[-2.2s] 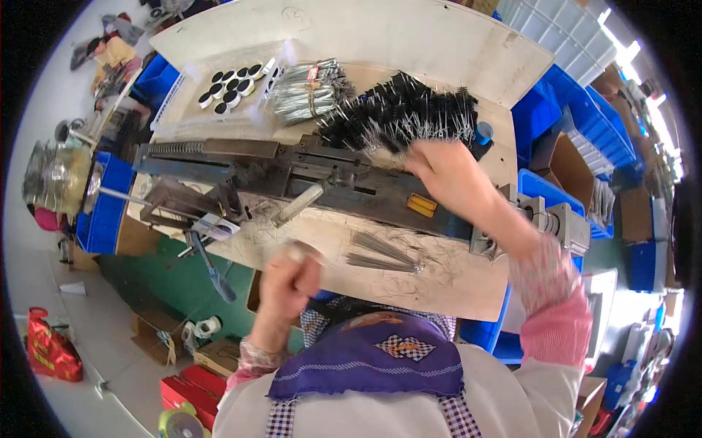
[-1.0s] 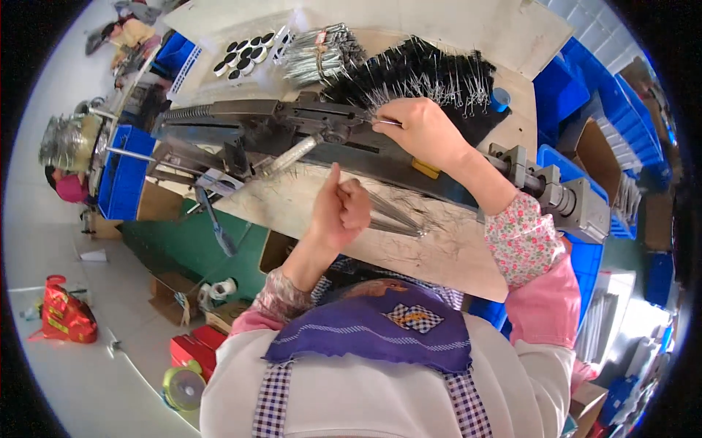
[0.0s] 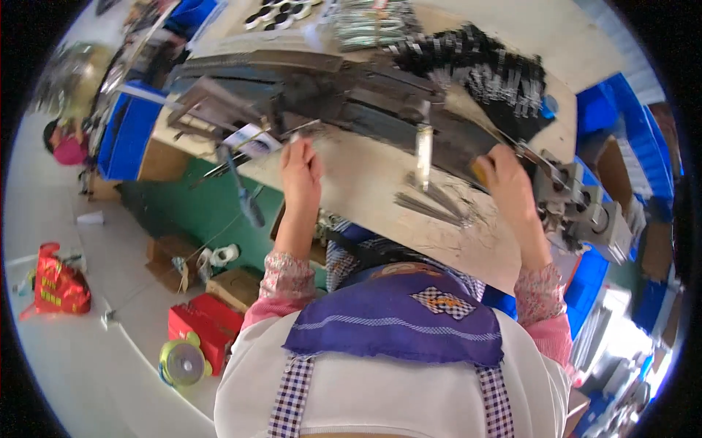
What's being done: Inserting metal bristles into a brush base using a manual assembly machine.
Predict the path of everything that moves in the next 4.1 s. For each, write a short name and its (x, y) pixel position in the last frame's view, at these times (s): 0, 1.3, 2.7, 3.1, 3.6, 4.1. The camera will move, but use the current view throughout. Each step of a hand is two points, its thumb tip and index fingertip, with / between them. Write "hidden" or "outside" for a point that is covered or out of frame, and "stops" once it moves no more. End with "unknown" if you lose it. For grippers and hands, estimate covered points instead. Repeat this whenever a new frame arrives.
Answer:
small yellow bristle tray: (480, 172) (475, 126) (464, 113) (462, 112) (455, 106) (454, 99)
flat metal comb: hidden (491, 96) (467, 110) (476, 102) (451, 122) hidden
left hand: (302, 137)/(315, 143) (459, 116)/(480, 130) (417, 94)/(469, 107) (412, 95)/(464, 109) (413, 102)/(462, 114) (408, 95)/(456, 108)
right hand: (483, 162)/(494, 161) (484, 116)/(473, 114) (488, 117)/(481, 109) (497, 108)/(490, 101) (480, 123)/(474, 115) (477, 139)/(472, 110)

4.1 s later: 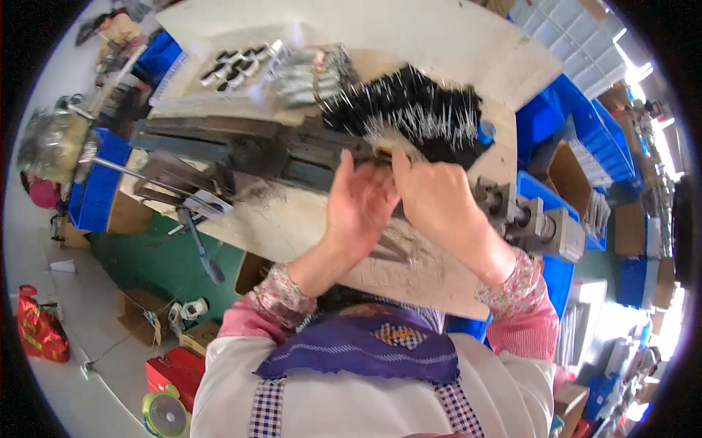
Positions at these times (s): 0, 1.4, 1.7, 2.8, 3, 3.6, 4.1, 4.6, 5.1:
cream-wrapped clamp lever: (365, 213) (365, 213) (365, 213) (365, 213) (365, 213) (365, 213) (361, 199) (356, 206) (356, 206)
small yellow bristle tray: (384, 152) (415, 210) (415, 210) (415, 210) (415, 210) (415, 210) (415, 210) (411, 204) (418, 230)
blue-handled dispenser lever: (212, 267) (212, 267) (212, 267) (212, 267) (212, 267) (212, 267) (212, 267) (204, 241) (221, 261)
left hand: (344, 154)/(390, 158) (331, 257)/(308, 215) (372, 247)/(377, 244) (415, 228)/(413, 234) (428, 198)/(415, 203) (351, 196)/(361, 194) (378, 210)/(365, 197) (208, 252)/(205, 244) (251, 190)/(271, 195)
right hand: (411, 184)/(405, 158) (491, 222)/(491, 221) (454, 191)/(450, 174) (402, 134)/(411, 131) (447, 189)/(453, 177) (387, 165)/(389, 153) (387, 161)/(387, 150) (425, 201)/(418, 190) (427, 221)/(429, 216)

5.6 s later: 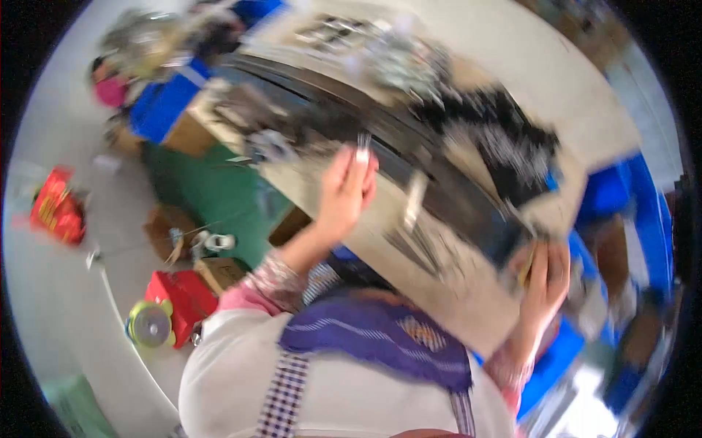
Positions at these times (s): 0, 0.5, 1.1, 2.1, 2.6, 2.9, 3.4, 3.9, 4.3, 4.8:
small yellow bristle tray: (525, 268) (547, 247) (472, 174) (462, 172) (465, 176) (463, 170) (463, 170) (460, 172) (461, 166) (464, 185)
flat metal comb: (515, 245) (571, 252) (500, 152) (468, 163) (467, 164) (472, 166) (478, 166) (461, 160) (472, 166) (470, 216)
tuft of black bristles: (363, 140) (462, 164) (468, 165) (462, 174) (465, 175) (462, 171) (463, 170) hidden hidden hidden
left hand: (367, 155)/(376, 169) (462, 172)/(465, 188) (459, 175)/(469, 191) (418, 154)/(465, 177) (427, 151)/(469, 168) (426, 150)/(465, 166) (426, 149)/(465, 165) (424, 147)/(464, 164) (420, 148)/(457, 169) (448, 170)/(464, 179)
right hand: (541, 242)/(534, 248) (557, 231)/(557, 232) (484, 169)/(476, 164) (482, 177)/(483, 170) (480, 177)/(485, 170) (489, 175)/(492, 170) (490, 182)/(493, 176) (479, 171)/(481, 163) (479, 188)/(483, 176) (462, 268)/(465, 255)

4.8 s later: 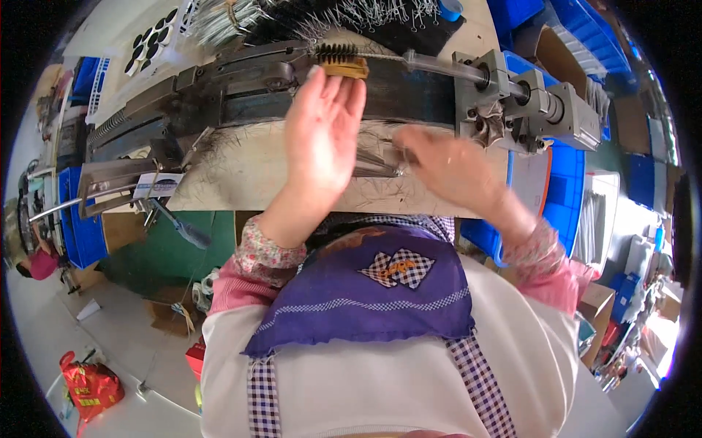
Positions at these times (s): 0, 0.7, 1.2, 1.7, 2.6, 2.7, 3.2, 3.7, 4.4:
cream-wrapped clamp lever: (308, 119) (308, 119) (308, 119) (308, 119) (308, 119) (308, 119) (308, 119) (214, 123) (307, 117)
small yellow bristle tray: (344, 69) (373, 89) stops
flat metal comb: (378, 94) (413, 145) (507, 126) (378, 69) (428, 10) (411, 50) (342, 45) (349, 35) (335, 57)
blue-handled dispenser lever: (193, 235) (155, 266) (186, 245) stops
U-shaped wire: hidden hidden (424, 134) (342, 87) (388, 63) (394, 61) (306, 54) (301, 46) (309, 58)
left hand: (314, 68)/(340, 63) (162, 256)/(138, 264) (404, 188)/(392, 128) (353, 128)/(363, 132) (402, 90)/(394, 100) (394, 70)/(389, 73) (291, 117)/(296, 105) (203, 100)/(222, 114) (334, 114)/(325, 102)
right hand: (411, 151)/(404, 136) (417, 149)/(422, 143) (462, 115)/(459, 97) (399, 69)/(389, 60) (412, 35)/(419, 27) (405, 58)/(405, 43) (330, 52)/(334, 40) (324, 50)/(330, 43) (330, 67)/(332, 55)

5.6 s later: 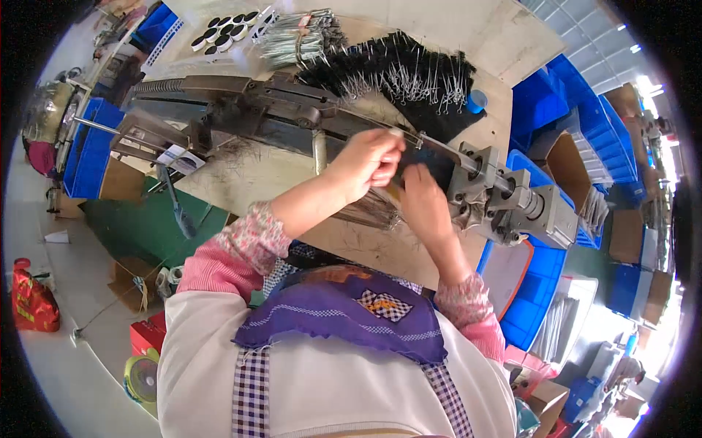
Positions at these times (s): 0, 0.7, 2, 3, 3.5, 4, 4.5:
small yellow bristle tray: (394, 189) (388, 126) (369, 117) (369, 117) (358, 113) (382, 140) (391, 165)
flat metal comb: hidden (407, 98) (381, 110) (376, 102) (367, 111) (394, 174) (412, 222)
blue-handled dispenser lever: (185, 223) (185, 223) (185, 223) (185, 223) (185, 223) (185, 223) (177, 195)
tuft of black bristles: (399, 128) (377, 114) (366, 118) (368, 116) hidden hidden hidden
left hand: (398, 133)/(397, 152) (372, 123)/(384, 139) (325, 109)/(378, 110) (316, 106)/(374, 113) (310, 107)/(366, 110) (359, 134)/(377, 135) (211, 201)/(175, 180)
right hand: (410, 187)/(409, 182) (395, 116)/(386, 108) (403, 119)/(393, 112) (393, 114)/(388, 106) (384, 124)/(381, 107) (408, 204)/(406, 188) (410, 224)/(408, 213)

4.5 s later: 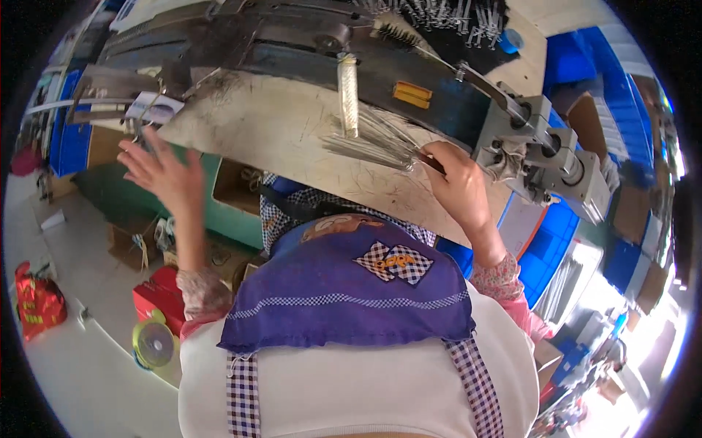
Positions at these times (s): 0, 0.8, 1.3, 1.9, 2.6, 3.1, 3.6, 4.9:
cream-wrapped clamp lever: (348, 96) (348, 96) (348, 96) (348, 96) (348, 96) (327, 86) stops
small yellow bristle tray: (412, 94) (412, 94) (412, 94) (412, 94) (412, 94) (412, 94) (417, 87) (398, 45)
flat metal comb: (431, 162) (530, 129) (424, 69) outside (396, 32) (380, 31) hidden (427, 13)
blue-handled dispenser lever: (148, 148) (159, 185) stops
black twisted-wire brush: (398, 36) (398, 36) (395, 37) outside hidden hidden hidden hidden
left hand: (190, 145)/(145, 131) (392, 160)/(392, 161) (283, 45)/(307, 47) (381, 140)/(383, 146) (330, 73)/(342, 74) (359, 97)/(355, 87) (202, 87)/(221, 91) (380, 40)/(396, 63)
right hand: (429, 165)/(427, 151) (494, 110)/(489, 92) (449, 75)/(440, 56) outside/(462, 3) (382, 33)/(384, 23) (370, 35)/(373, 30) (424, 86)/(429, 76) (411, 32)/(398, 30)

